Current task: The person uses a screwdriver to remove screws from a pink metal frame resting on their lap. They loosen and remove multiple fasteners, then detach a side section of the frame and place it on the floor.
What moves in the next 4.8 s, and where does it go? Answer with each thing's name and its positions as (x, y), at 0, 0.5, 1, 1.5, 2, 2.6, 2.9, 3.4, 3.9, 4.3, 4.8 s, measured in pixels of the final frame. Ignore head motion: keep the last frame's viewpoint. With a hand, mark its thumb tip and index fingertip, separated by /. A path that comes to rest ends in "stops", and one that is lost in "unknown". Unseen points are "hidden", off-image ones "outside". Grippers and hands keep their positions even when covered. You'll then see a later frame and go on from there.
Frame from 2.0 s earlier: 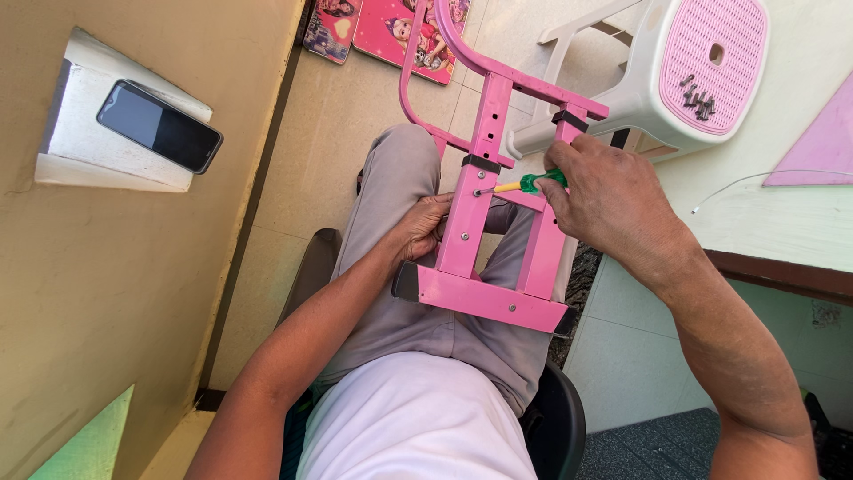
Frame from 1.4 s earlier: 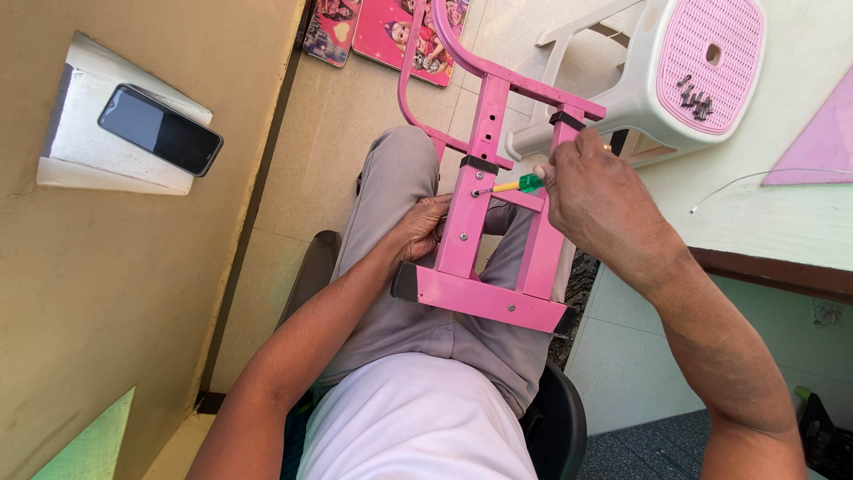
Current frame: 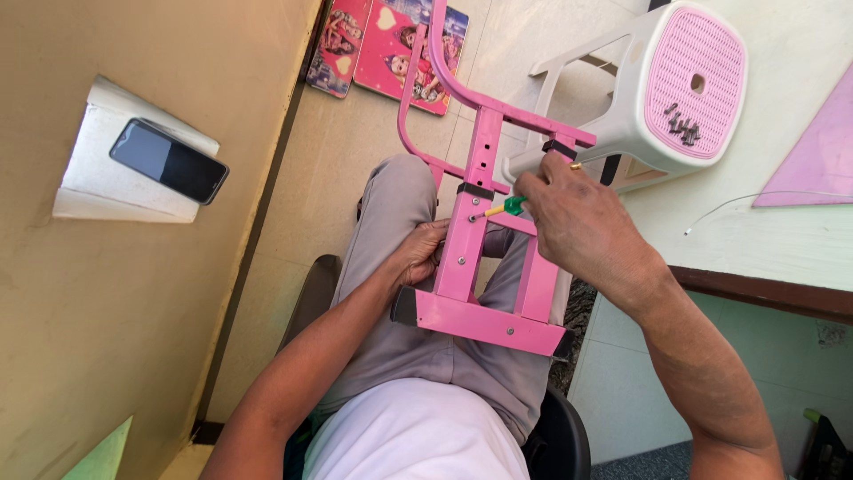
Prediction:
pink metal frame: (508, 221) (505, 221) (505, 222) (506, 220) (506, 220) (506, 220) (505, 222) (507, 224) (498, 215) (490, 227) (489, 225)
small metal bolt: (472, 219) (470, 217) (470, 218) (470, 217) (470, 216) (471, 215) (469, 216) (471, 217) (484, 211) (494, 213) (497, 213)
right hand: (528, 206)/(530, 189) (519, 199)/(549, 198) (522, 208)/(536, 195) (521, 208)/(522, 184) (523, 194)/(539, 189) (535, 207)/(534, 189) (526, 192)/(554, 197) (537, 205)/(532, 198) (508, 189)/(538, 181) (523, 215)/(528, 189) (508, 214)/(519, 157)

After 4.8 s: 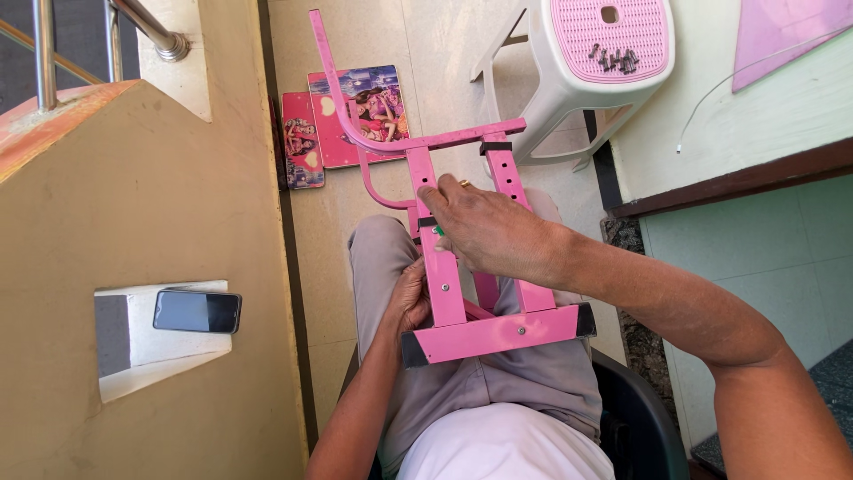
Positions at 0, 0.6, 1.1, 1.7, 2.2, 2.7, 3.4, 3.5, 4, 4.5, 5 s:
right hand: (450, 243)/(433, 193) (461, 232)/(446, 216) (432, 231)/(436, 179) (466, 233)/(453, 202) (480, 243)/(455, 220) (450, 233)/(475, 221) (471, 235)/(447, 219) (462, 233)/(443, 212) (467, 224)/(465, 207) (457, 241)/(429, 204) (462, 228)/(465, 212)

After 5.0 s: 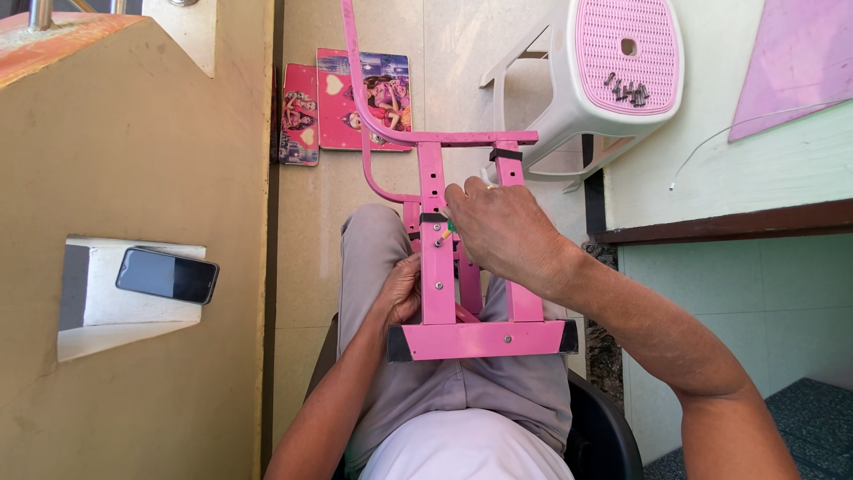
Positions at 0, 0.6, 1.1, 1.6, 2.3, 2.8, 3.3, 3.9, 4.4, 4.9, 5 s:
green-handled screwdriver: (452, 228) (449, 231) (455, 229) (452, 229) (457, 228) (456, 227) (460, 234) (459, 227) (469, 226) (622, 101) (616, 102)
left hand: (432, 256)/(439, 252) (432, 254)/(439, 252) (432, 254)/(441, 251) (433, 254)/(443, 249) (433, 254)/(444, 249) (434, 255)/(444, 250) (434, 256)/(444, 249) (435, 255)/(444, 251) (432, 256)/(442, 249) (412, 272)/(425, 269) (403, 278)/(415, 278)
right hand: (467, 227)/(473, 211) (464, 248)/(450, 215) (454, 217)/(476, 212) (480, 243)/(452, 212) (474, 227)/(479, 211) (486, 240)/(467, 211) (458, 212)/(486, 216) (492, 241)/(470, 206) (493, 229)/(479, 210) (639, 116)/(641, 113) (628, 118)/(635, 115)

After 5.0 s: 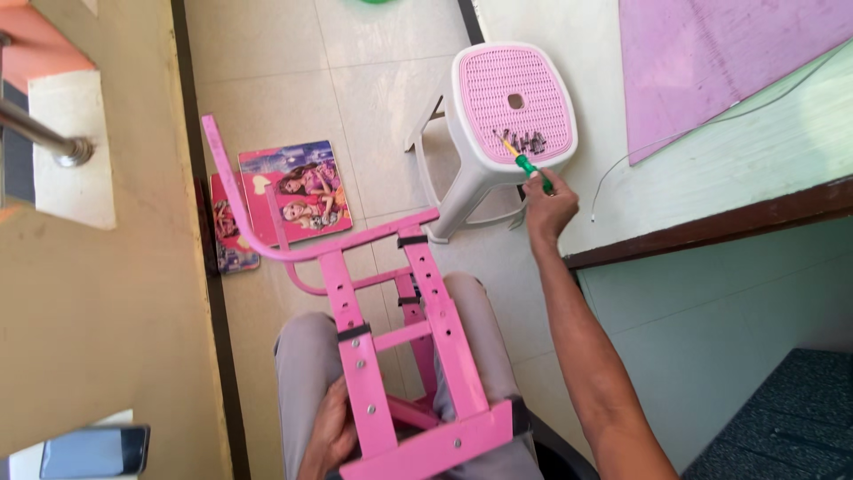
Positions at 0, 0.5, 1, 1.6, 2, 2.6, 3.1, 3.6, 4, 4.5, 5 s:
green-handled screwdriver: (520, 160) (495, 119) (497, 128) stops
small metal bolt: (360, 364) (360, 364) (360, 364) (356, 365) (361, 362) (359, 348) (361, 375) (365, 381) (373, 391) (372, 394) (385, 400)
small metal nut: hidden hidden hidden hidden hidden hidden (351, 378) (360, 379) (363, 385) (368, 394) (372, 403)
left hand: (355, 375)/(368, 372) (359, 397)/(372, 392) (360, 383)/(370, 375) (353, 369)/(364, 356) (346, 361)/(355, 355) (320, 371)/(324, 367) (344, 381)/(353, 377) (351, 379)/(363, 372) (366, 384)/(376, 370) (362, 391)/(371, 380) (367, 411)/(371, 395)
right hand: (535, 173)/(541, 167) (489, 142)/(499, 132) (446, 185)/(450, 177) (356, 370)/(354, 360) (362, 366)/(359, 358) (362, 351)/(362, 343) (370, 377)/(366, 370) (373, 382)/(374, 373) (385, 387)/(383, 380) (382, 402)/(383, 391) (390, 403)/(392, 387)

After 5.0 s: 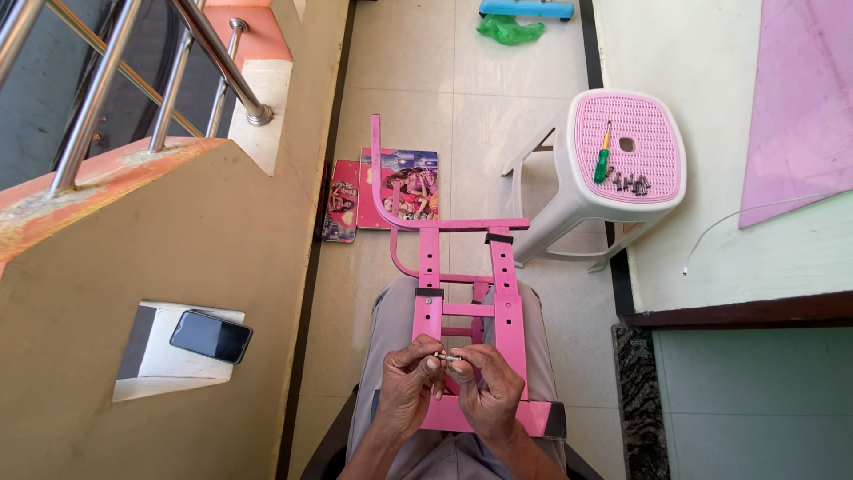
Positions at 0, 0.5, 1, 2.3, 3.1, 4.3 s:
small metal bolt: (449, 357) (449, 363) (449, 370) (451, 370) (456, 371) (611, 200)
left hand: (432, 361)/(438, 349) (431, 367)/(434, 353) (432, 369)/(436, 357) (437, 372)/(439, 360) (443, 372)/(444, 362) (399, 340)/(393, 326)
right hand: (453, 361)/(457, 349) (448, 370)/(457, 356) (453, 365)/(456, 370) (453, 374)/(455, 365) (474, 376)/(457, 364) (612, 193)/(618, 198)

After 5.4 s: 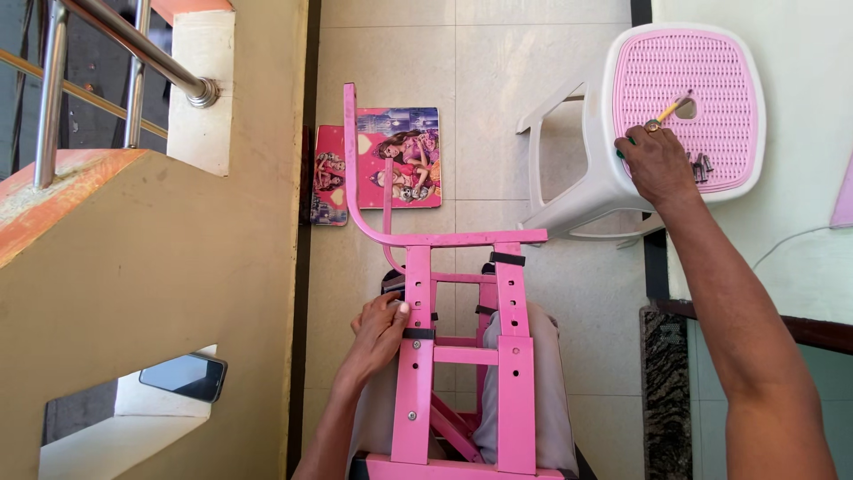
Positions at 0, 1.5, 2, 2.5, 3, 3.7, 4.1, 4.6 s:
pink metal frame: (464, 355) (445, 381) (446, 383) (458, 385) (464, 375) stops
green-handled screwdriver: (652, 127) outside outside outside outside outside outside outside
left hand: (405, 305)/(407, 305) (379, 346)/(395, 344) (380, 346)/(394, 342) (395, 346)/(418, 362) (404, 350)/(420, 360) (406, 350)/(426, 357) (405, 348)/(423, 362) (405, 351)/(427, 354)
right hand: (634, 156)/(623, 147) (621, 438)/(646, 410) (582, 463)/(604, 442) (528, 469)/(544, 444) (426, 436)/(434, 412) (396, 432)/(401, 419) (372, 437)/(381, 419) (389, 433)/(393, 412)

